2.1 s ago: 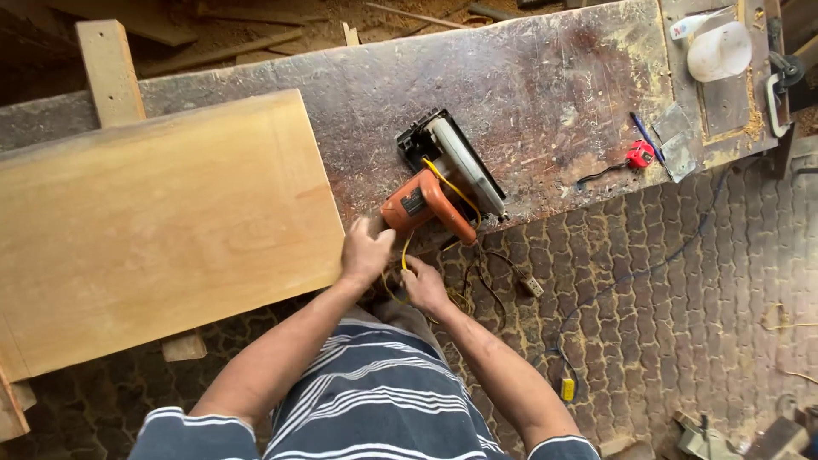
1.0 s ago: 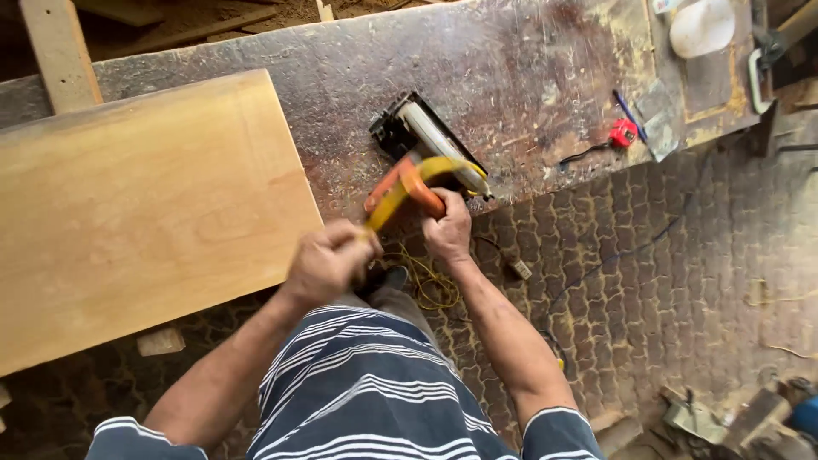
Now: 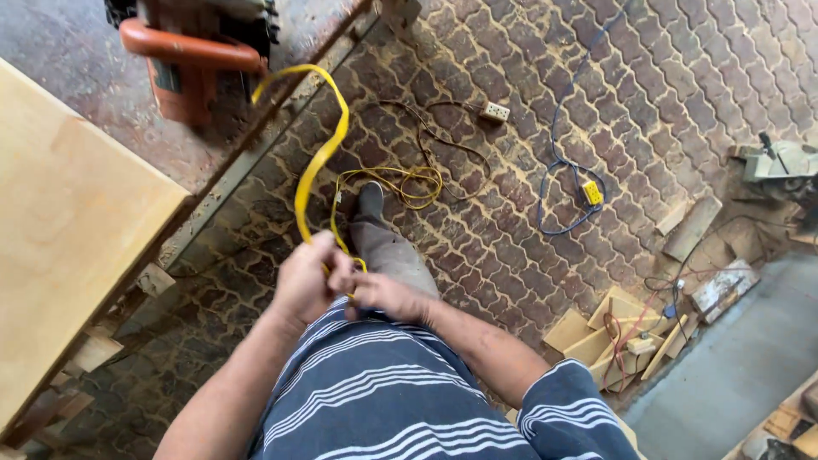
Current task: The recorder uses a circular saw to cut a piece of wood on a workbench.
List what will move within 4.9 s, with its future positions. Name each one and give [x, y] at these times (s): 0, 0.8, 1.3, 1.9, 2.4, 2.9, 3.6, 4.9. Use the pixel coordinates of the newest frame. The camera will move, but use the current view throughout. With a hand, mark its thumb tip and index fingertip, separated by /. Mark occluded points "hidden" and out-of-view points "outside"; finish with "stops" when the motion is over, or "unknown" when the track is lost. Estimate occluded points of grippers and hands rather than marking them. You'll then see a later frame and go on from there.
yellow power cord with plug: [311, 227] [423, 263] [353, 327] [382, 309] [421, 279] [393, 328] [477, 255] [402, 149]
left hand: [330, 241]/[343, 262] [387, 316]/[380, 312] [444, 327]/[444, 320] [280, 337]/[277, 325] [464, 328]/[464, 317] [296, 352]/[292, 340] [392, 274]/[387, 273] [423, 240]/[422, 229]
right hand: [357, 302]/[346, 298] [460, 335]/[470, 334] [488, 310]/[472, 328] [562, 236]/[566, 243] [546, 235]/[541, 236] [595, 218]/[591, 221] [601, 206]/[608, 215] [483, 107]/[491, 112]

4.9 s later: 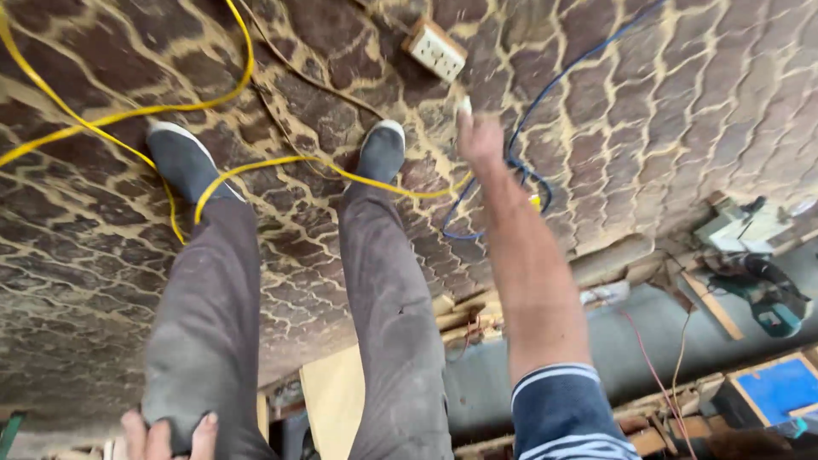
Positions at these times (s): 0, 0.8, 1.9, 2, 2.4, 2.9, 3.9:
yellow power cord with plug: [262, 164] [279, 135] [145, 207] stops
left hand: [209, 430]/[212, 420] [254, 391]/[254, 378] [216, 387]/[208, 374] [201, 383]/[187, 376] unknown
right hand: [463, 115]/[469, 124] [470, 80]/[493, 74] [581, 245]/[588, 231] [534, 281]/[553, 246] unknown

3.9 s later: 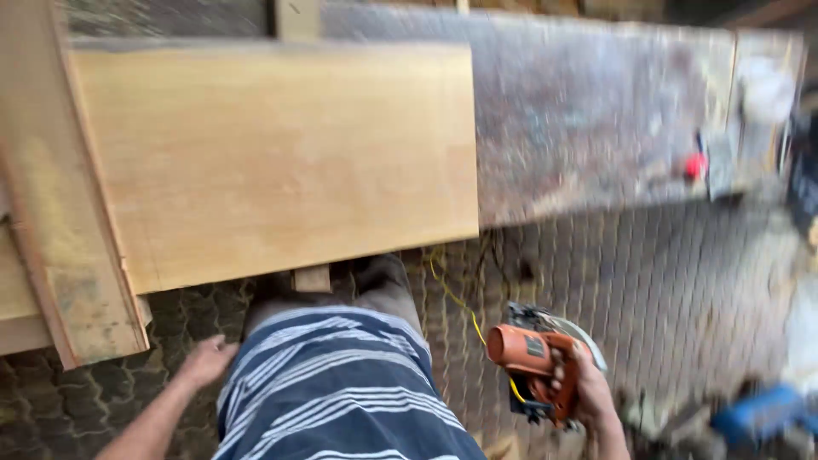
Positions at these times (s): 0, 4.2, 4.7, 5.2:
orange circular saw: [543, 362] hidden hidden outside
left hand: [239, 344]/[226, 335] outside unknown

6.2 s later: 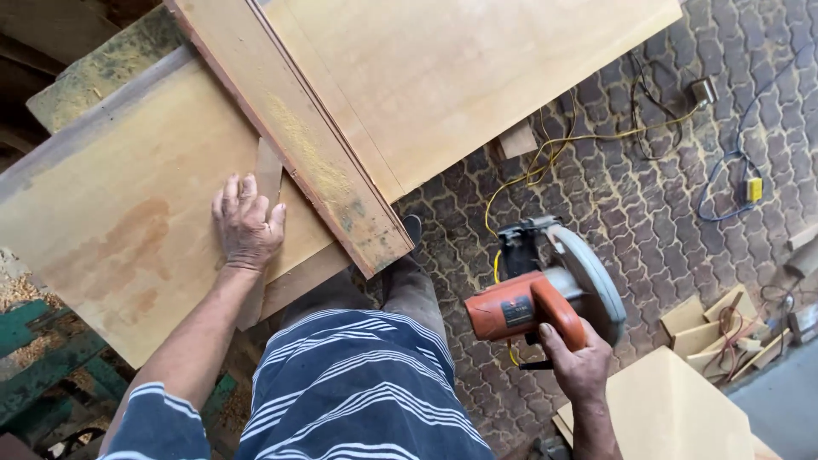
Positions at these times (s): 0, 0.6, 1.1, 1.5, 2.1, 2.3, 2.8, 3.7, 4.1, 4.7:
orange circular saw: [547, 296] [522, 294] [527, 290] [521, 282] [472, 289] [455, 284] [433, 286] [410, 266] [395, 250] [369, 229]
wooden saw guide with diagonal brace: [291, 121] [306, 113] [297, 112] [298, 118] [302, 106] stops
left hand: [282, 209]/[263, 205] [293, 197]/[282, 194] [287, 202]/[275, 197] [291, 201]/[278, 197] [297, 196]/[275, 197] [309, 200]/[274, 190] [291, 208]/[252, 193] [285, 203]/[263, 210] stops
right hand: [544, 328]/[549, 316] [522, 322]/[525, 310] [522, 316]/[529, 308] [512, 316]/[522, 304] [468, 342]/[480, 317] [451, 334]/[462, 311] [428, 339]/[438, 313] [396, 323]/[409, 308] [382, 308]/[395, 292] [361, 287]/[373, 268]

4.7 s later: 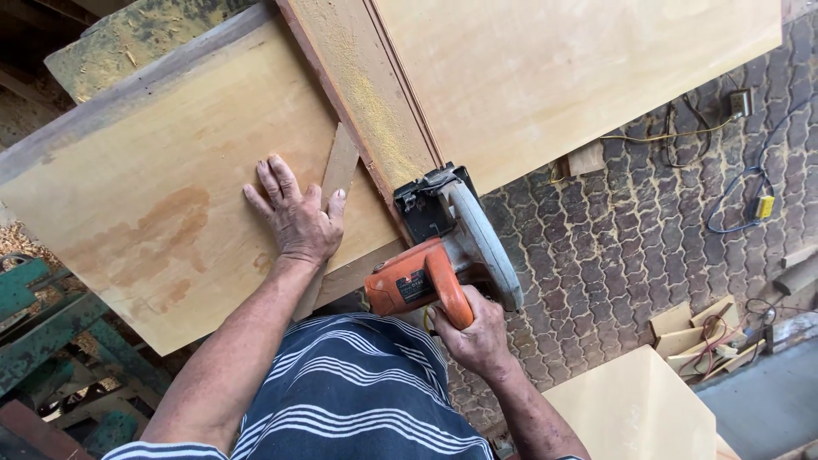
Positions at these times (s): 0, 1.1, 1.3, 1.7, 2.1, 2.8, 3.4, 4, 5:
orange circular saw: [442, 250] [422, 215] [417, 206] [414, 197] [416, 188] [409, 173] [397, 148] [382, 119] [363, 76]
left hand: [341, 196]/[315, 197] [341, 192]/[323, 197] [341, 191]/[324, 195] [339, 187]/[326, 191] [345, 236]/[308, 215] [351, 244]/[321, 220] [351, 244]/[325, 221] [350, 243]/[317, 200] [351, 242]/[319, 216]
right hand: [429, 312]/[442, 294] [413, 270]/[424, 253] [411, 260]/[422, 243] [407, 247]/[419, 231] [409, 234]/[421, 222] [403, 219]/[416, 204] [391, 188]/[404, 177] [374, 161]/[388, 150] [346, 111]/[366, 98]

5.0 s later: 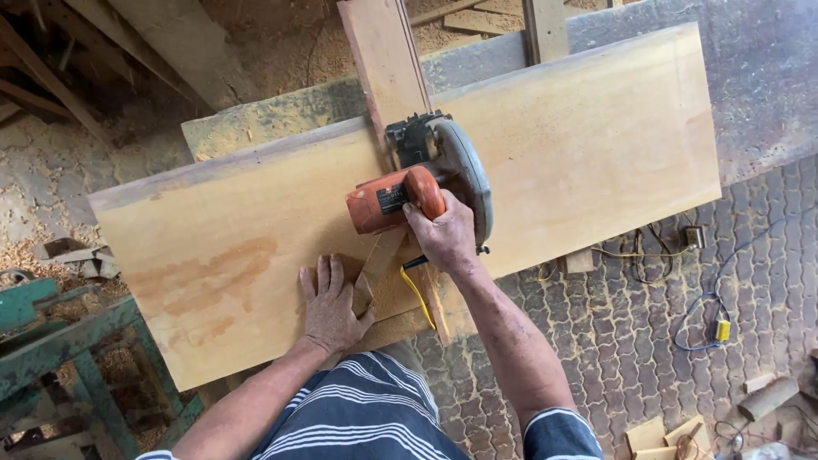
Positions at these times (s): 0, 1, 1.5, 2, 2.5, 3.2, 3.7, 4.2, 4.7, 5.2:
orange circular saw: [423, 184] [404, 170] [407, 162] [401, 167] [399, 149] [395, 132] [399, 126] [397, 114] [408, 107] [412, 102]
left hand: [370, 312]/[344, 284] [127, 287]/[147, 321] [146, 284]/[148, 309] [348, 321]/[324, 302] [346, 322]/[326, 302] [346, 317]/[320, 304] [347, 316]/[323, 293] [350, 312]/[326, 288] [350, 309]/[323, 280] [345, 309]/[313, 281]
right hand: [406, 208]/[420, 199] [389, 197]/[403, 190] [395, 186]/[407, 176] [388, 187]/[402, 178] [382, 171]/[398, 162] [375, 147]/[391, 145] [377, 138]/[394, 134] [367, 124]/[387, 123] [361, 111]/[383, 116] [351, 113]/[367, 114]

